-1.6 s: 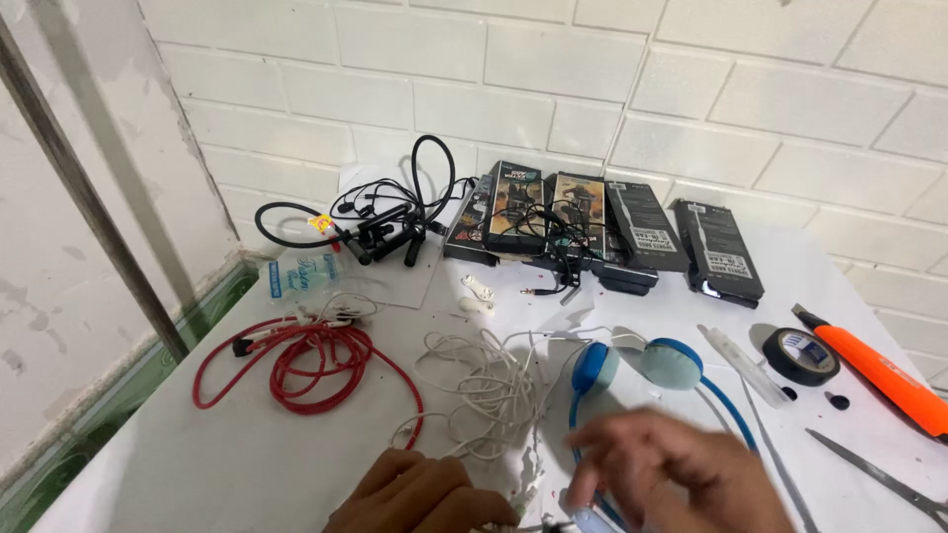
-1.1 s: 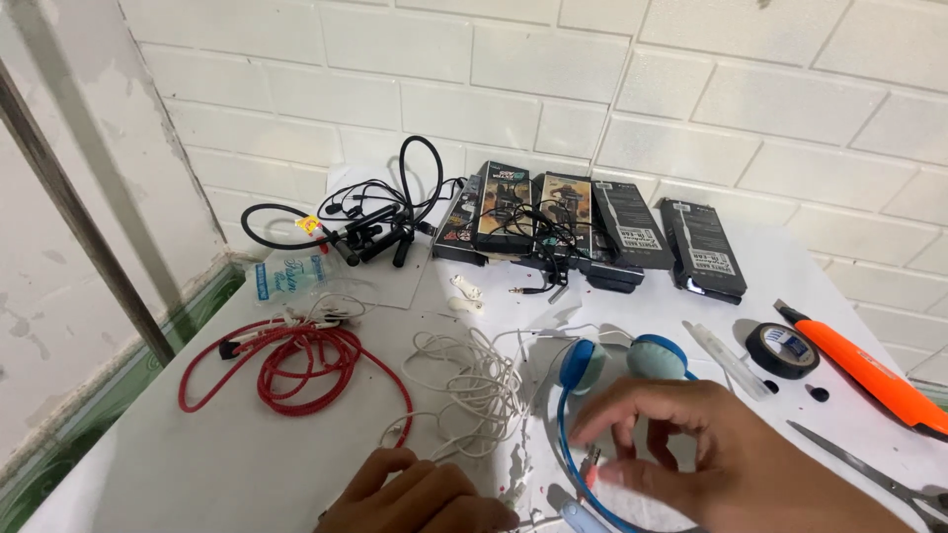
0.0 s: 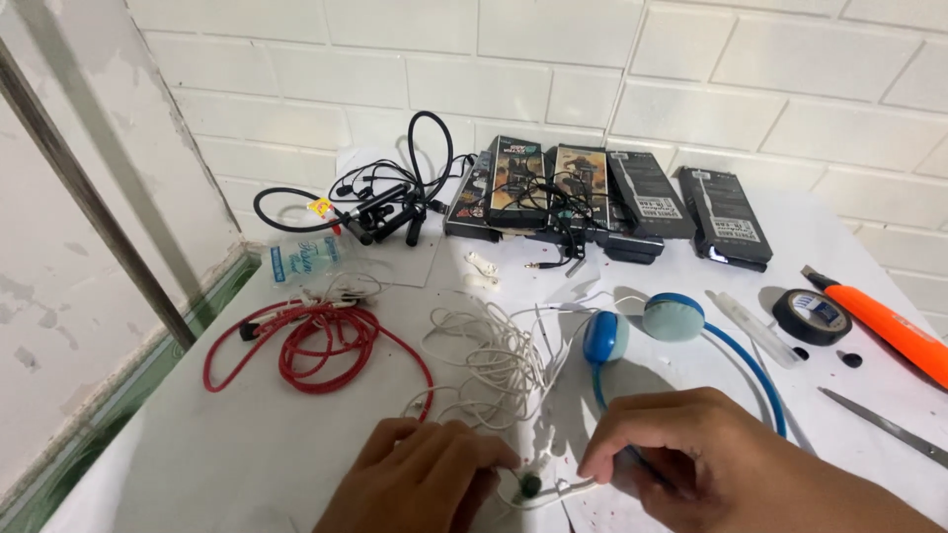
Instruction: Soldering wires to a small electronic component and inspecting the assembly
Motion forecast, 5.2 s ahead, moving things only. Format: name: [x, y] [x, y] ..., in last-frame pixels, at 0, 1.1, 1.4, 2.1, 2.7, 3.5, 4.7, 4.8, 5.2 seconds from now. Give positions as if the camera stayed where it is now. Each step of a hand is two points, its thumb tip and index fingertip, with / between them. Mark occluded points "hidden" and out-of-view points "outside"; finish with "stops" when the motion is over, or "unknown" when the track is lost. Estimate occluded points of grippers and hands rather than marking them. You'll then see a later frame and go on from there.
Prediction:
light blue craft knife: hidden hidden hidden hidden hidden hidden [698, 413] [686, 393] [678, 371]
white cable with green and pink plugs: [504, 403] [503, 391] [503, 391] [503, 393] [496, 392] [499, 388] [510, 366] stops
small round black component: [529, 483] [518, 439] [522, 459] [524, 472] hidden hidden hidden hidden hidden
left hand: [485, 469]/[505, 464] [482, 446]/[490, 432] [492, 462]/[492, 454] [496, 472]/[494, 460] [504, 469]/[495, 490] [535, 513]/[531, 502] [613, 490]/[600, 456] [615, 475]/[607, 450] [609, 492]/[587, 454]
right hand: [639, 477]/[587, 490] [582, 460]/[580, 453] [576, 463]/[577, 460] [573, 462]/[576, 460] [568, 501]/[567, 461] [572, 530]/[552, 519] [679, 409]/[637, 341] [677, 378]/[641, 344] [686, 355]/[681, 337]

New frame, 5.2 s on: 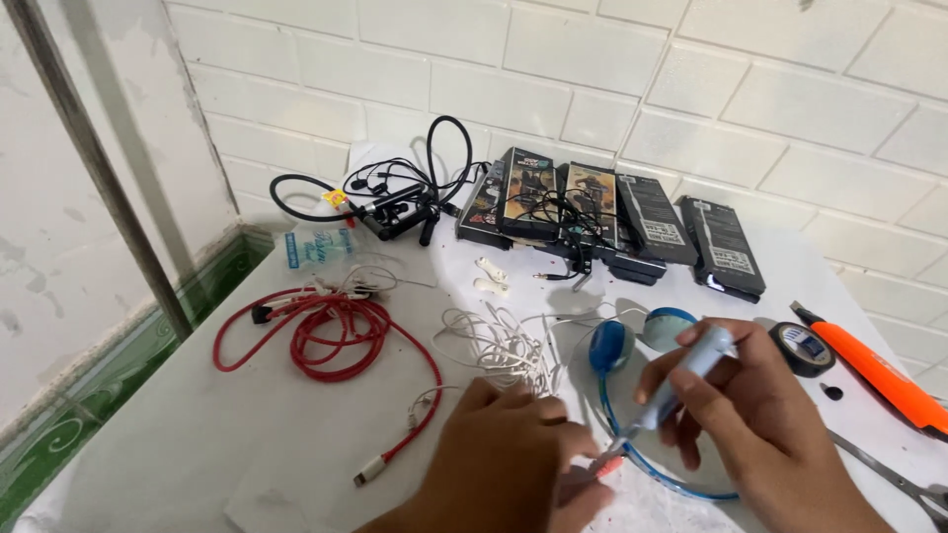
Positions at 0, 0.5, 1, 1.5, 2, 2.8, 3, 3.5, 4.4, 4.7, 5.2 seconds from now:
light blue craft knife: [675, 386] [641, 404] [643, 401] [641, 404] [661, 384] [643, 420] [620, 461] [616, 463] [629, 474] [619, 475] [630, 471]
white cable with green and pink plugs: [511, 363] [506, 359] [507, 360] [506, 361] [508, 349] [507, 396] stops
left hand: [600, 498]/[580, 460] [592, 489]/[593, 482] [577, 496]/[588, 492] [583, 497]/[587, 483] [575, 465]/[614, 442] [527, 508]/[529, 474] outside/[513, 513] outside/[531, 522] outside/[532, 520] outside/[531, 521] [520, 529]/[538, 515]
right hand: [684, 373]/[681, 355] [632, 395]/[609, 348] [627, 388]/[612, 341] [622, 392]/[612, 350] [653, 375]/[645, 343] [641, 422]/[638, 406] [621, 466]/[621, 449] [619, 468]/[619, 453] [615, 489]/[626, 474] [608, 490]/[618, 473] [613, 485]/[629, 471]

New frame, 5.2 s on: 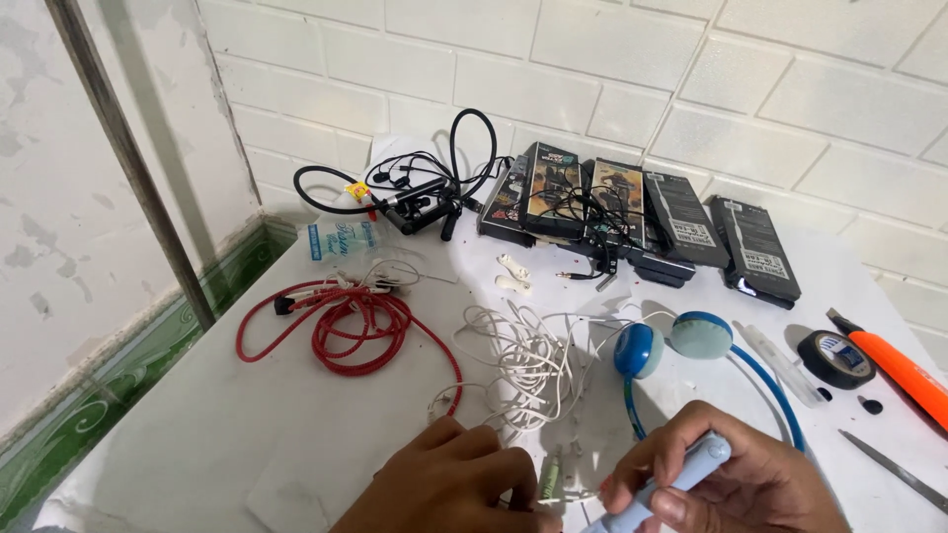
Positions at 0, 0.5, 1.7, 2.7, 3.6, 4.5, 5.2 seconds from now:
light blue craft knife: [667, 487] [683, 474] [684, 473] [699, 486] [762, 401] [672, 457] [679, 481]
white wired earphones: [507, 355] [507, 355] [507, 355] [507, 355] [507, 355] [520, 366] [482, 351]
left hand: outside/[565, 527] [545, 524]/[566, 517] [547, 509]/[530, 490] [516, 509]/[496, 517] [469, 381]/[464, 391] [485, 402]/[514, 384] [423, 294]/[425, 275]
right hand: [648, 501]/[665, 487] [659, 485]/[667, 474] [635, 495]/[659, 484] [700, 515]/[648, 492] [708, 381]/[709, 415] [611, 474]/[597, 425] [615, 472]/[586, 450]

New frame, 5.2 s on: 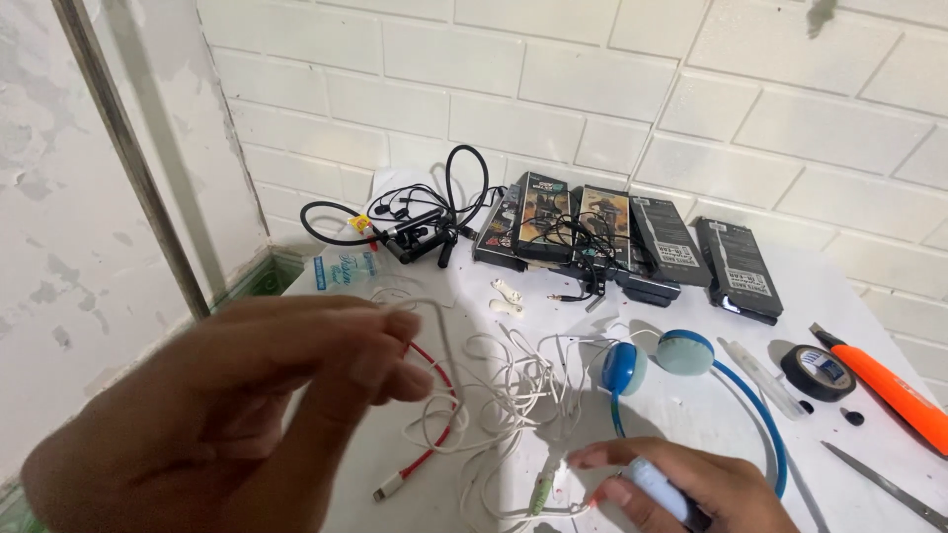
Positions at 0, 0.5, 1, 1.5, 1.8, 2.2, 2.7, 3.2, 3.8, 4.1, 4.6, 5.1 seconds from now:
light blue craft knife: [665, 495] [717, 466] [667, 475] [658, 500] [660, 493] [653, 497] [654, 500] [651, 509] [652, 524] [652, 523] [643, 521] [641, 515]
white wired earphones: [462, 373] [503, 386] [491, 402] [490, 401] stops
left hand: [408, 326]/[410, 309] [489, 413]/[497, 380] [537, 489]/[548, 444] [541, 485]/[539, 467] [543, 491]/[540, 472] [540, 488]/[539, 476] [534, 479]/[537, 465] [544, 500]/[543, 485] [541, 501]/[539, 482] [538, 497]/[535, 473] [533, 485]/[530, 464] [532, 477]/[529, 463]
right hand: [604, 487]/[577, 467] [697, 417]/[661, 477] [645, 473]/[624, 469] [633, 508]/[605, 489] [649, 506]/[623, 481] [643, 508]/[621, 484] [637, 501]/[599, 494] [635, 520]/[606, 490] outside/[602, 515] outside/[597, 515] outside/[605, 518] outside/[600, 507]

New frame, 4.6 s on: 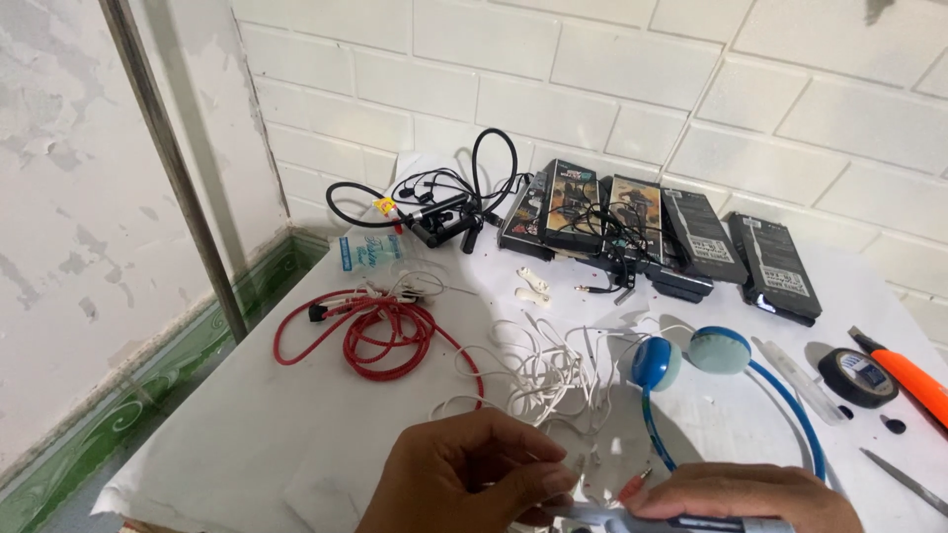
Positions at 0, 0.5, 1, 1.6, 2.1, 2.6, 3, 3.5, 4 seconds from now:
light blue craft knife: [678, 524] [677, 519] [674, 520] [654, 521] [653, 523] [659, 524] [679, 519] [703, 502] [699, 497]
left hand: [567, 482]/[563, 460] [566, 474]/[562, 459] [572, 498]/[568, 462] [562, 482]/[556, 457] [552, 471]/[550, 448] [551, 470]/[551, 450] [569, 493]/[563, 451] stops
right hand: outside/[636, 519] outside/[632, 507] outside/[631, 507] outside/[628, 525] outside/[632, 517] outside/[633, 520] outside/[632, 502] [676, 506]/[649, 473] [676, 508]/[654, 476]

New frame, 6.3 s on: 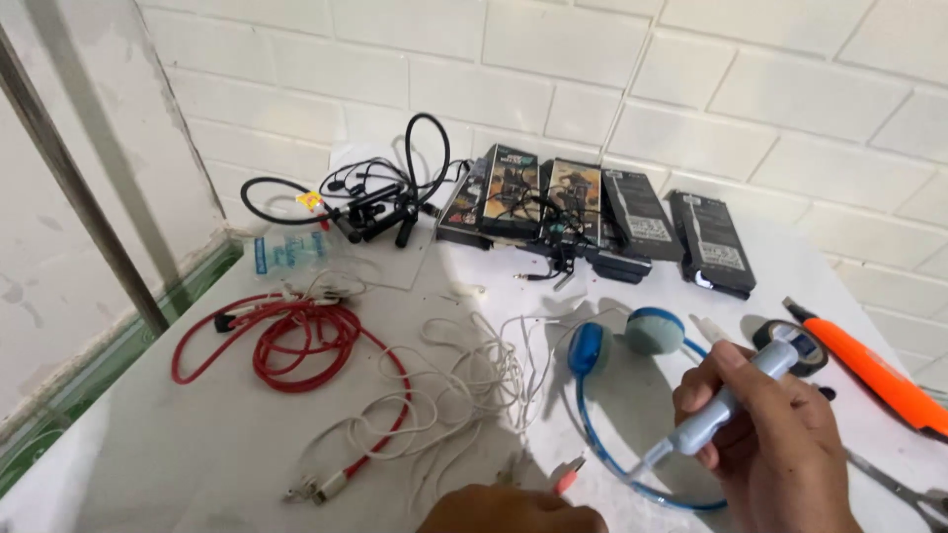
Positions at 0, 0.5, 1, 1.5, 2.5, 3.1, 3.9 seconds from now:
light blue craft knife: [718, 410] [710, 427] [666, 488] [683, 489] [681, 491] [687, 499] [663, 504]
left hand: outside [583, 519]/outside outside outside outside outside outside
right hand: [722, 345]/[692, 399] [685, 393]/[678, 438] [639, 448]/[633, 506] [652, 456]/[649, 507] [647, 446]/[664, 514] [646, 458]/[659, 525] [628, 461]/[639, 527]

